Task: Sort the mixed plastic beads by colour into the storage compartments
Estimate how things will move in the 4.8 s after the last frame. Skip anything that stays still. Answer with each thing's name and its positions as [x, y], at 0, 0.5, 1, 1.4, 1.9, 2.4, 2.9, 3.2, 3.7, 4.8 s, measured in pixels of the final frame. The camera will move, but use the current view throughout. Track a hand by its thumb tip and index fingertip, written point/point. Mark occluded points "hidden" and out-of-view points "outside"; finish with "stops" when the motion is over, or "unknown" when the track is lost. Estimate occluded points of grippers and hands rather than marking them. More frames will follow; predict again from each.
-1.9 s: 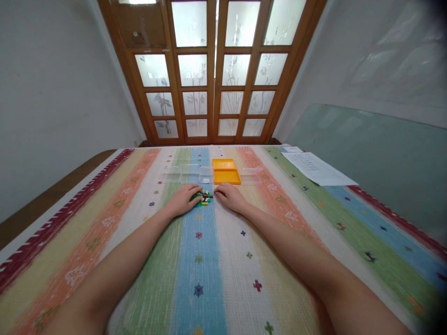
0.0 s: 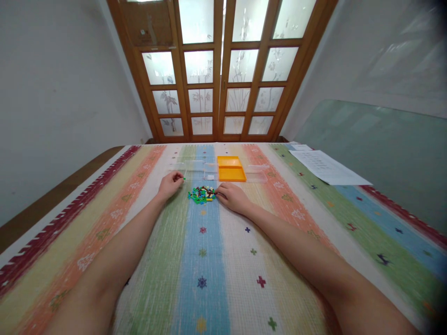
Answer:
green bead: [184, 179] [171, 173] stops
yellow bead: hidden hidden hidden hidden hidden hidden [216, 183] [213, 174] stops
left hand: [182, 181]/[183, 179] [170, 176]/[170, 174] [167, 174]/[167, 174] [169, 174]/[169, 173] [194, 185]/[195, 186] [198, 190]/[201, 190] stops
right hand: [217, 196]/[215, 195] [217, 196]/[215, 194] [217, 195]/[215, 194] [217, 195]/[216, 195] [215, 199]/[212, 197] [212, 201]/[211, 200] [217, 186]/[216, 185] [217, 176]/[216, 176] [215, 175]/[215, 175] [214, 193]/[211, 192]

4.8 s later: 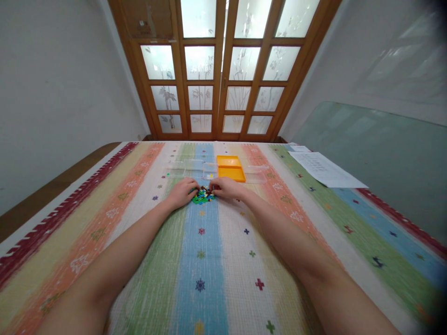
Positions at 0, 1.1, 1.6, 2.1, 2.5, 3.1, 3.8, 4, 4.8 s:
black bead: hidden hidden hidden [214, 191] [247, 170] [244, 173] hidden hidden hidden
left hand: [198, 191]/[201, 192] [198, 192]/[201, 193] [199, 191]/[202, 192] [199, 191]/[202, 192] [198, 191]/[201, 192] [198, 191]/[201, 192] [203, 193]/[207, 191] [203, 194]/[209, 192] [207, 194]/[210, 193]
right hand: [214, 193]/[210, 192] [218, 196]/[213, 196] [215, 199]/[211, 199] [217, 196]/[214, 196] [250, 173]/[248, 171] [245, 175]/[242, 175] [216, 193]/[213, 190] [214, 195]/[211, 192] [214, 193]/[213, 194]

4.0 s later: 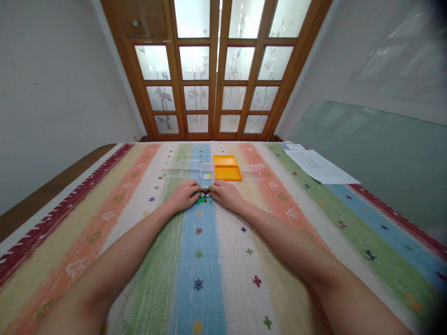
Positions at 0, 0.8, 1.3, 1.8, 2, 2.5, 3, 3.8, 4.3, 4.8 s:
brown bead: hidden hidden hidden hidden [205, 188] [189, 170] [187, 172] hidden hidden [186, 176]
green bead: hidden hidden hidden hidden hidden hidden hidden hidden [189, 188] [181, 174]
left hand: [200, 194]/[205, 192] [203, 194]/[206, 192] [204, 193]/[206, 192] [204, 191]/[205, 191] [205, 190]/[205, 190] [187, 171]/[186, 172] [187, 173]/[187, 175] [189, 187]/[190, 189] [190, 189]/[190, 190] [180, 175]/[181, 175]

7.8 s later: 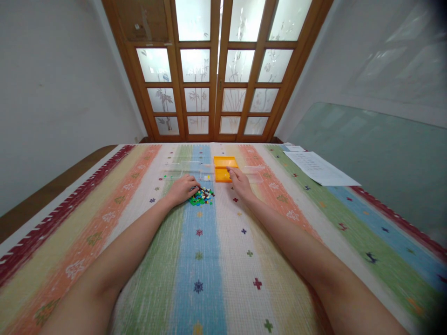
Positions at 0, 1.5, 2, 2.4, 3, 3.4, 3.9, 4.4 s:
brown bead: hidden hidden hidden [201, 186] [200, 186] [200, 186] [196, 178] [188, 171]
left hand: [199, 189]/[201, 190] [201, 190]/[203, 190] [203, 191]/[202, 191] [202, 189]/[201, 189] [198, 189]/[201, 189] [200, 190]/[200, 191] [194, 180]/[194, 180] [184, 174]/[187, 171]
right hand: [231, 171]/[225, 168] [221, 182]/[220, 182] [228, 176]/[227, 174] [226, 179]/[224, 177] [221, 182]/[219, 180] [220, 183]/[218, 182] [219, 185]/[217, 183] [218, 186]/[216, 184]

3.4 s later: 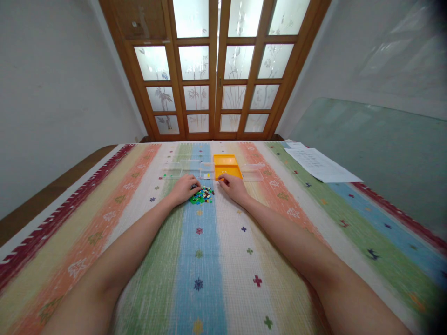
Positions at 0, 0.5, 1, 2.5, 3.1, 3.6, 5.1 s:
brown bead: [200, 184] [195, 177] [187, 170] hidden hidden hidden hidden
black bead: hidden hidden hidden [210, 194] [219, 181] [241, 165] [245, 172]
left hand: [200, 188]/[200, 189] [193, 179]/[194, 179] [183, 173]/[187, 170] [189, 178]/[193, 175] [191, 178]/[195, 175] stops
right hand: [220, 182]/[218, 180] [219, 183]/[217, 181] [218, 184]/[216, 183] [211, 199]/[209, 198] [221, 181]/[220, 182] [245, 169]/[241, 168] [249, 175]/[247, 174]

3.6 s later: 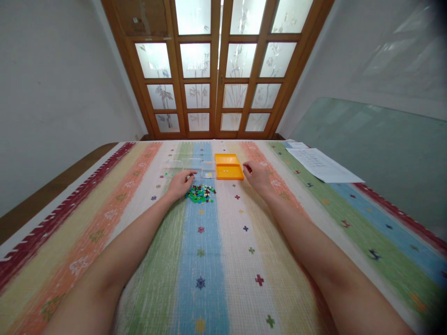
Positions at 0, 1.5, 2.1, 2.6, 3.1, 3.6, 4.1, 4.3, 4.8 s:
yellow bead: hidden hidden hidden hidden [214, 189] [212, 168] hidden hidden hidden
white bead: hidden hidden hidden hidden hidden hidden hidden [207, 188] [218, 180]
left hand: [193, 177]/[197, 174] [194, 179]/[198, 176] [196, 181]/[200, 179] [198, 183]/[202, 181] stops
right hand: [247, 168]/[243, 167] [250, 174]/[248, 173] [226, 182]/[223, 183] [216, 198]/[214, 197] [215, 193]/[214, 193] [213, 168]/[212, 170] [213, 190]/[210, 190] [210, 196]/[206, 192] [221, 181]/[221, 181]

